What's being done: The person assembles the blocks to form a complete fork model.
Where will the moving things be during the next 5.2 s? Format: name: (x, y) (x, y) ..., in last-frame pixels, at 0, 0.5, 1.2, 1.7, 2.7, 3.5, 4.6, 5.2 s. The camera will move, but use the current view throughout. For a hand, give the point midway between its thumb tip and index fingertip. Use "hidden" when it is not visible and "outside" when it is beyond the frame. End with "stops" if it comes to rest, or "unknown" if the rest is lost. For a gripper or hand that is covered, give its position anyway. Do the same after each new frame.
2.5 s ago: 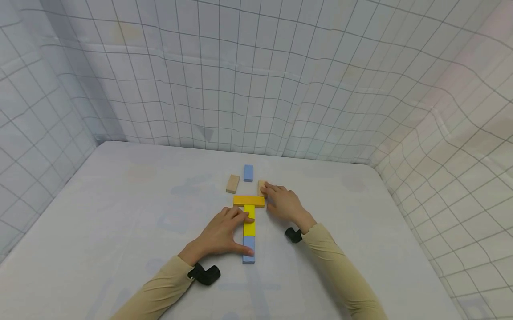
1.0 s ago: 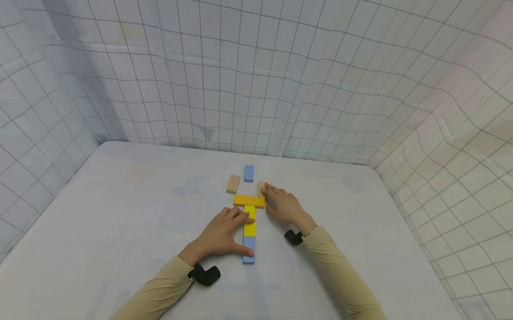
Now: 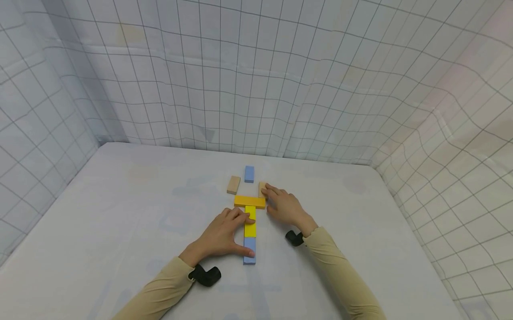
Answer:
light blue block: (249, 174) (249, 174) (249, 174) (249, 174) (249, 174) (250, 175) (250, 183) (251, 186)

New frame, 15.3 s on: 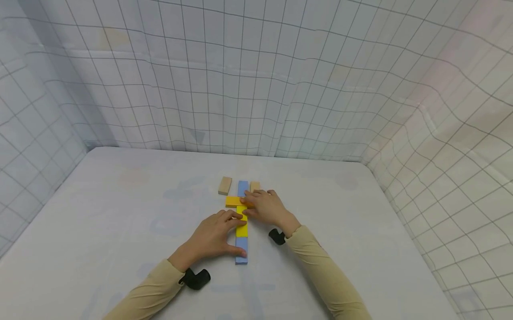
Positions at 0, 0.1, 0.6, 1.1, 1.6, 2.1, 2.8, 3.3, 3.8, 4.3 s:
left hand: (238, 238) (238, 237) (234, 222) (222, 204) (220, 203) (220, 201) (222, 198) (224, 199) stops

